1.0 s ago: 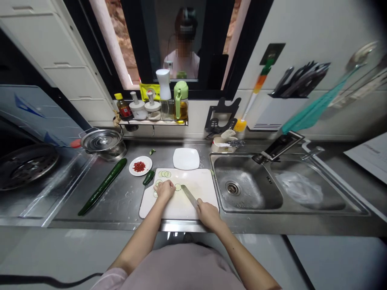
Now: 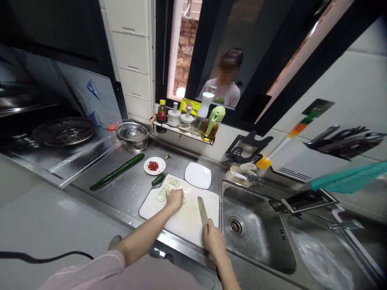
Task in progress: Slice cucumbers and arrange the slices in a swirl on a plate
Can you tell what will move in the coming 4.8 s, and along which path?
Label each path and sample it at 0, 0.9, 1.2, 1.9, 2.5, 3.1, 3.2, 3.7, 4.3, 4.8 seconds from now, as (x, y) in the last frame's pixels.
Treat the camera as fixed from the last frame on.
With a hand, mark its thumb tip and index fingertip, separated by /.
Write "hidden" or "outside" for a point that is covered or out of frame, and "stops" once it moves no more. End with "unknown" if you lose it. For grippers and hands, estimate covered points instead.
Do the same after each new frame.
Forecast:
kitchen knife with black handle: (204, 215) (203, 215) (202, 213) (202, 211) (202, 212) (195, 218) (193, 219) (191, 219) (190, 214) (189, 212)
thin cucumber slice: (183, 201) (160, 199) hidden hidden hidden hidden hidden hidden hidden hidden
thin cucumber slice: (176, 184) (176, 184) (176, 184) (176, 183) (181, 202) stops
left hand: (180, 198)/(183, 197) (159, 197)/(160, 194) (172, 185)/(173, 181) (173, 182)/(175, 182) (181, 197)/(183, 197) (180, 195)/(181, 195) stops
right hand: (208, 225)/(206, 224) (207, 223)/(206, 224) (206, 224)/(206, 224) (206, 224)/(205, 224) (206, 225)/(205, 224) (200, 228)/(200, 229) (198, 230)/(198, 230) (197, 232)/(196, 230) (198, 229)/(194, 224) (197, 224)/(192, 220)

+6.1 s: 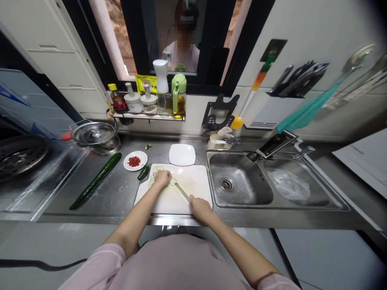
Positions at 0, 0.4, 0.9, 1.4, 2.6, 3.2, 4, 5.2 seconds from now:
kitchen knife with black handle: (185, 194) (195, 187) (199, 184) (197, 182) (197, 183) (196, 183) (196, 183) (185, 199)
thin cucumber slice: (173, 182) (173, 182) (175, 183) (167, 193) (151, 193) hidden hidden hidden
thin cucumber slice: hidden hidden (160, 169) (160, 169) (160, 169) (160, 168) (172, 179) (173, 186)
left hand: (168, 178)/(171, 178) (169, 178)/(171, 178) (171, 180)/(173, 180) (164, 191)/(166, 190) (149, 187)/(149, 184) (159, 169)/(158, 166) (169, 177)/(168, 174) (172, 188)/(171, 184)
right hand: (194, 204)/(191, 201) (200, 195)/(201, 195) (203, 191)/(205, 192) (202, 191)/(203, 192) (201, 191)/(202, 192) (201, 192)/(202, 192) (201, 193)/(201, 192) (193, 208)/(192, 206)

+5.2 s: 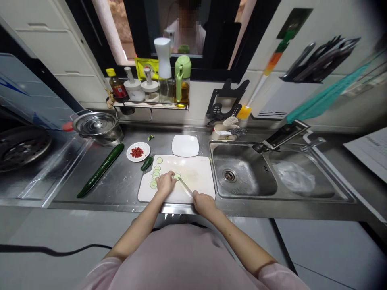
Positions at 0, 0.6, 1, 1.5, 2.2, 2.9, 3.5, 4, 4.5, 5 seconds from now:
kitchen knife with black handle: (189, 189) (188, 188) (186, 187) (186, 186) (187, 187) (189, 189) (202, 179) (200, 175) stops
thin cucumber slice: (177, 177) (177, 177) (177, 177) (177, 177) (177, 177) (177, 177) (179, 178) (168, 186) (154, 186) (154, 187)
left hand: (175, 179)/(174, 175) (175, 178)/(174, 175) (175, 179)/(174, 175) (175, 178)/(174, 175) (175, 178)/(174, 175) (176, 178)/(175, 175) (176, 177)/(176, 175) (167, 185)/(167, 183) (151, 187)/(151, 183) (150, 187)/(150, 184)
right hand: (197, 199)/(195, 197) (197, 199)/(194, 196) (195, 198)/(192, 194) (194, 195)/(191, 192) (195, 198)/(193, 194) (198, 200)/(196, 198) (206, 186)/(207, 186) (205, 181)/(206, 181) stops

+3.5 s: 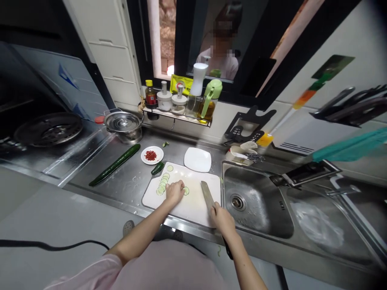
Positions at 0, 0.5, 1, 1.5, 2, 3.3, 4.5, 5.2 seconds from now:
kitchen knife with black handle: (209, 198) (208, 194) (207, 192) (207, 192) (206, 191) (206, 191) (196, 201) (193, 200)
thin cucumber slice: (186, 191) (174, 197) (160, 194) (159, 194) hidden hidden hidden hidden
thin cucumber slice: (170, 168) (170, 168) (170, 168) (170, 168) (170, 168) (182, 173) (186, 187) (186, 187)
left hand: (182, 189)/(183, 188) (172, 195)/(173, 193) (157, 193)/(157, 190) (155, 193)/(156, 190) (161, 185)/(162, 182) (181, 170)/(180, 169) (183, 183)/(183, 181) (183, 182)/(183, 182)
right hand: (213, 207)/(213, 208) (212, 201)/(212, 202) (210, 200)/(211, 201) (210, 201)/(211, 201) (209, 201)/(210, 201) (209, 202)/(209, 200) (202, 210)/(202, 210) (202, 213)/(198, 209)

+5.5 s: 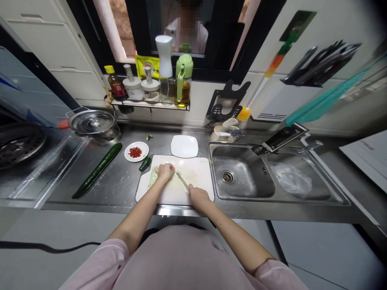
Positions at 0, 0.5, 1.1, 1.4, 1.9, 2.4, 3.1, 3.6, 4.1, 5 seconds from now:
kitchen knife with black handle: (185, 184) (184, 182) (186, 185) (184, 183) (189, 189) (191, 189) (191, 188) (192, 188) (207, 178) (207, 176)
thin cucumber slice: (178, 175) (178, 175) (178, 175) (178, 175) (178, 175) (178, 175) (155, 190) (150, 191) stops
left hand: (174, 171)/(174, 171) (174, 171)/(174, 171) (174, 171)/(173, 171) (173, 171)/(174, 171) (174, 170)/(174, 171) (175, 173)/(176, 173) (152, 188)/(152, 187) (146, 189)/(148, 185) (157, 181)/(157, 178) (172, 159)/(171, 156)
right hand: (194, 194)/(190, 190) (193, 191)/(189, 188) (195, 195)/(191, 191) (194, 192)/(190, 189) (198, 200)/(195, 197) (197, 198)/(196, 196) (196, 196)/(197, 195) (196, 195)/(197, 194) (209, 177)/(209, 177) (208, 176)/(212, 179)

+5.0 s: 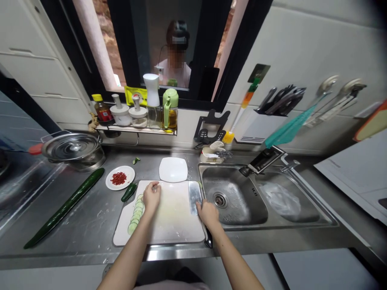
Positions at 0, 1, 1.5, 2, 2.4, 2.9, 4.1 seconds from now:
white square plate: (174, 169) (173, 169) (171, 177) (166, 202) stops
left hand: (158, 184)/(158, 181) (159, 174)/(160, 173) (155, 184)/(155, 182) (147, 211)/(148, 207) (146, 212)/(148, 208) (145, 212)/(147, 207) (130, 226)/(125, 221)
right hand: (197, 202)/(202, 205) (187, 172)/(187, 171) (188, 178)/(187, 177) (186, 203)/(185, 201) (186, 205)/(185, 203) (186, 206)/(184, 205) (188, 209)/(188, 205)

